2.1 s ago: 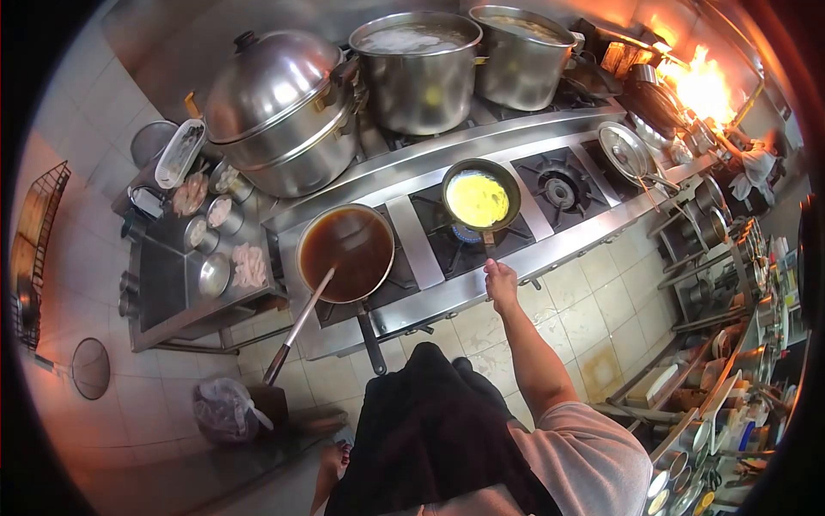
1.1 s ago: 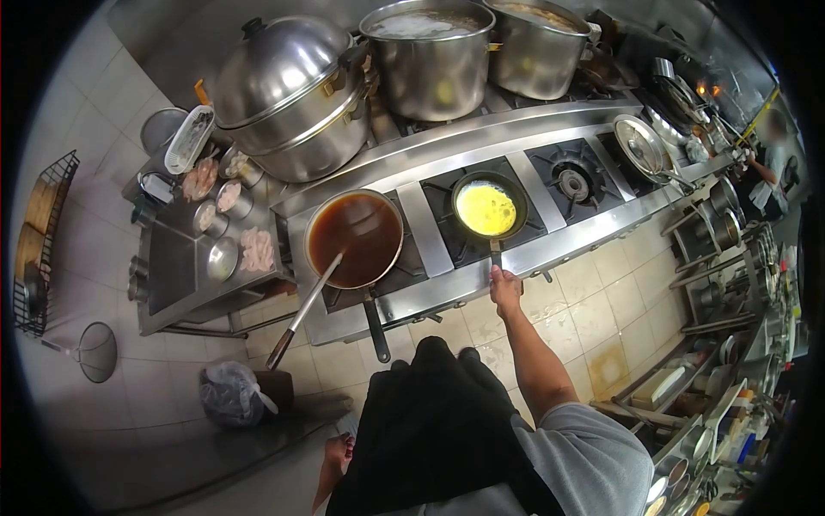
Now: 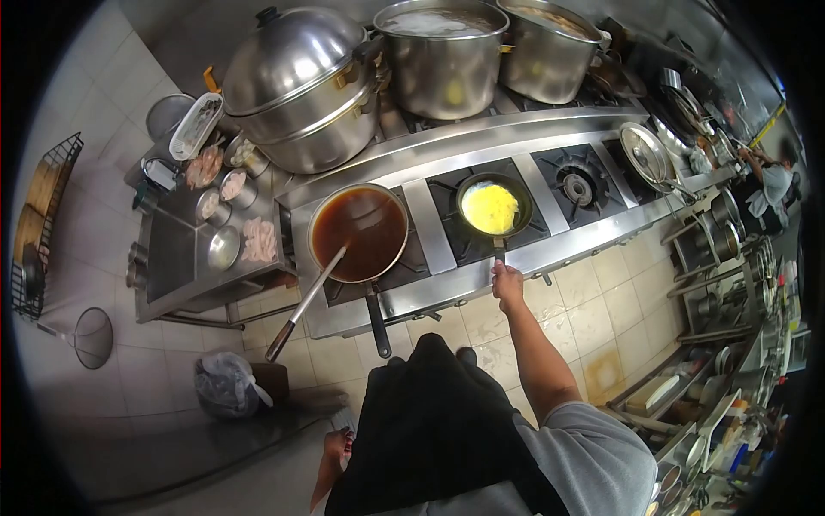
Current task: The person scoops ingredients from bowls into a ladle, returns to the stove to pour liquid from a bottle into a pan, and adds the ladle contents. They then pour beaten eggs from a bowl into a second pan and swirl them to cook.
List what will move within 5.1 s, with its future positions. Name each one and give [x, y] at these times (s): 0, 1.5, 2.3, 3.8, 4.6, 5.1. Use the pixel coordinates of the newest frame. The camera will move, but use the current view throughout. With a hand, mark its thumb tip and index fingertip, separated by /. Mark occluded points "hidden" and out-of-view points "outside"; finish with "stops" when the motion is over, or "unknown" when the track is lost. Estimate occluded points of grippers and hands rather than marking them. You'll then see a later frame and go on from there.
left hand: [350, 424]/[353, 433] [346, 423]/[349, 429] [349, 421]/[349, 428] [364, 422]/[365, 427] [367, 417]/[368, 423] [375, 416]/[375, 418]
right hand: [497, 257]/[493, 270] [488, 256]/[487, 270] [491, 254]/[492, 267] [499, 272]/[511, 274] [517, 273]/[522, 275] [706, 285]/[662, 269]

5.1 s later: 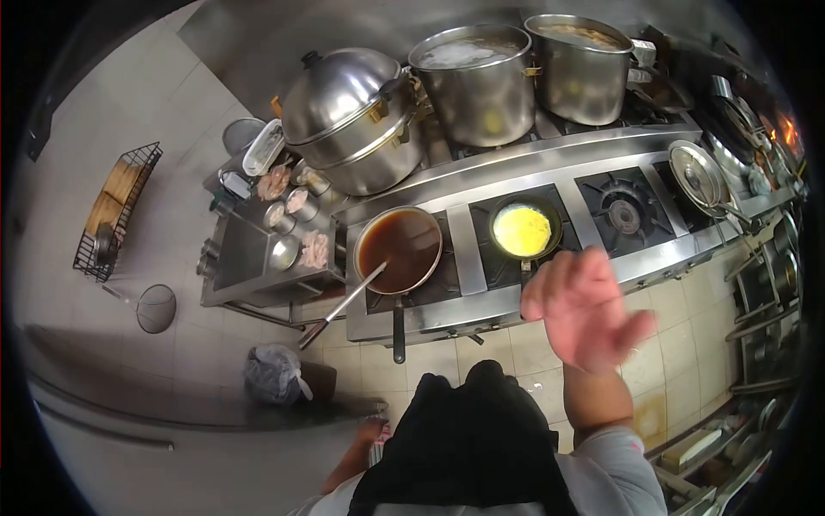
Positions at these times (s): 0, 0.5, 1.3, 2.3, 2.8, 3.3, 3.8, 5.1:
small black frying pan with egg: [525, 228] [525, 228] [525, 228] [516, 225] [516, 227] [519, 237] [518, 229] [511, 212]
left hand: [388, 419]/[388, 421] [385, 432]/[389, 434] [372, 393]/[376, 397] [362, 412]/[367, 414] [366, 411]/[370, 414] stops
right hand: [656, 313]/[583, 286] [777, 364]/[710, 441] [531, 294]/[547, 298] [518, 280]/[515, 295] [521, 282]/[518, 298] [529, 291]/[529, 306] [533, 291]/[531, 307] [520, 281]/[517, 294]

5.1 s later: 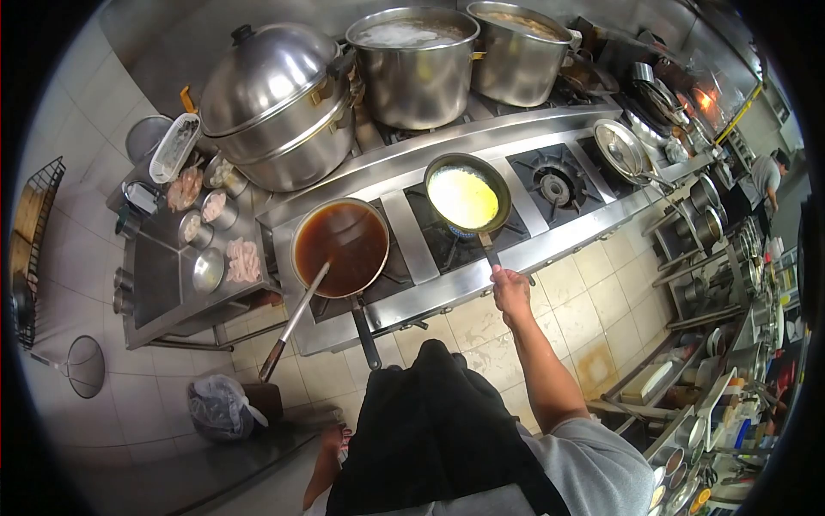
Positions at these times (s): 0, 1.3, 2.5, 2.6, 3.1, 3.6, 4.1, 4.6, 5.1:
small black frying pan with egg: [468, 195] [474, 218] [469, 214] stops
right hand: [494, 261]/[492, 275] [493, 273]/[491, 287] [482, 276]/[487, 282] [482, 276]/[489, 282] [480, 279]/[489, 281] [484, 278]/[496, 278] [484, 276]/[485, 278] [500, 273]/[494, 284] [479, 348]/[487, 366]

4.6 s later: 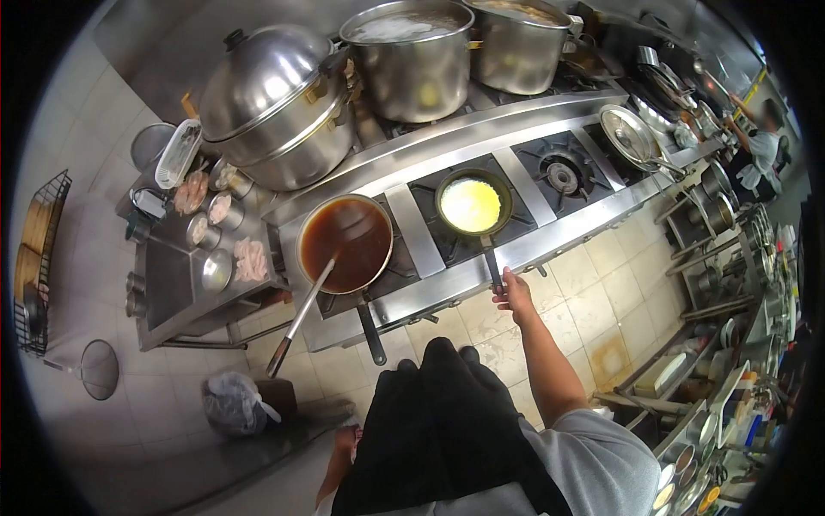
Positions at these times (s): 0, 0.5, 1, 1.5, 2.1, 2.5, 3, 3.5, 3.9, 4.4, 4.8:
long steel ladle with wooden handle: [314, 289] [314, 289] [314, 289] [314, 289] [316, 295] [323, 299] [372, 289] [398, 265] [410, 268] [394, 280] [397, 263]
left hand: [359, 422]/[361, 426] [366, 412]/[365, 410] [363, 412]/[364, 408] [365, 412]/[369, 416] [260, 370]/[272, 363] [280, 363]/[283, 361] [299, 362]/[307, 358] [239, 330]/[247, 330] [236, 322]/[244, 323] stops
right hand: [505, 265]/[500, 277] [487, 341]/[495, 360] [497, 377]/[505, 378] [490, 358]/[495, 362] [428, 332]/[437, 343] [390, 339]/[400, 349] [338, 333]/[341, 333] [374, 341]/[380, 335] [394, 346]/[400, 335] [365, 354]/[369, 353] [368, 355]/[372, 343]

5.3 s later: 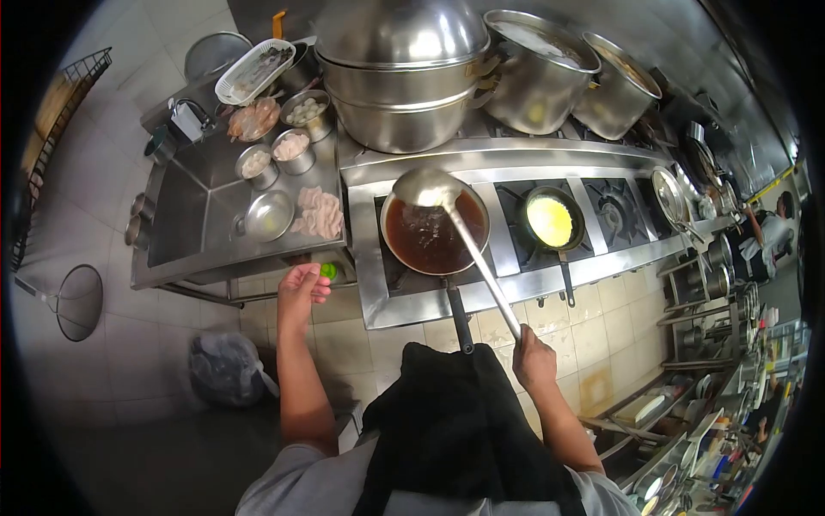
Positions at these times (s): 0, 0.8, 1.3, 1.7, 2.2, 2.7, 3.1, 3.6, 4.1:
long steel ladle with wooden handle: [474, 254] [497, 166] [615, 253] [602, 310] [613, 290] [498, 289] [394, 268] [402, 274] [410, 286]
squeeze bottle of dark sauce: hidden [714, 443] [714, 443] [715, 437] [750, 416] [680, 320] [532, 249] [532, 230] [527, 236]
left hand: [315, 264]/[320, 265] [581, 337]/[582, 304] [671, 351]/[665, 342] [658, 354]/[655, 352] [668, 347]/[667, 342] [545, 373]/[544, 363] [419, 343]/[405, 339] [423, 328]/[408, 326] [429, 327]/[423, 331]
right hand: [518, 340]/[524, 326] [567, 350]/[567, 325] [723, 393]/[728, 397] [726, 430]/[728, 435] [755, 413]/[763, 412] [671, 328]/[686, 304] [543, 261]/[543, 240] [539, 232]/[538, 222] [541, 247]/[539, 227]

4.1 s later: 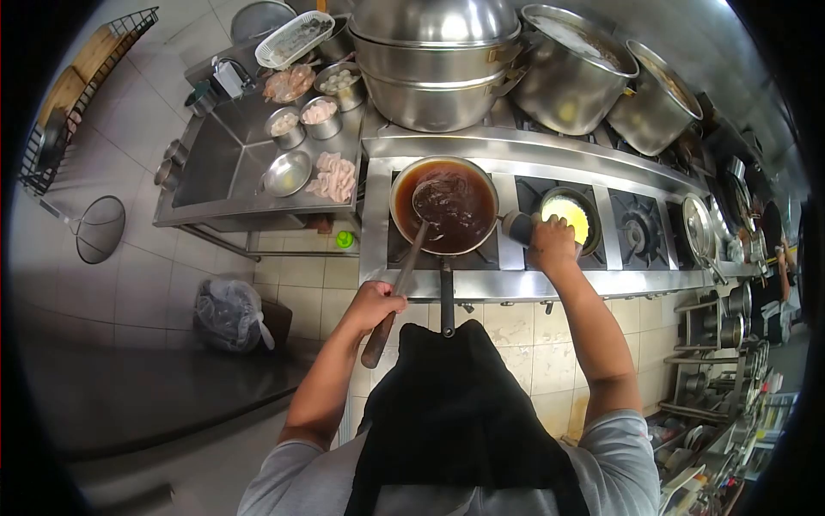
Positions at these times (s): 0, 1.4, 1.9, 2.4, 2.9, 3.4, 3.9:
long steel ladle with wooden handle: [410, 262] [405, 250] [394, 247] [394, 241] [410, 244] [396, 243] [400, 233]
left hand: [406, 299]/[399, 302] [394, 290]/[387, 294] [384, 290]/[382, 289] [386, 283]/[376, 284] [395, 282]/[393, 285] [387, 288]/[383, 287] [388, 289]/[376, 283]
right hand: [540, 243]/[542, 222] [547, 248]/[551, 236] [541, 247]/[544, 237] [551, 243]/[553, 235] [542, 252]/[547, 235] [541, 250]/[544, 237] [548, 251]/[550, 241]

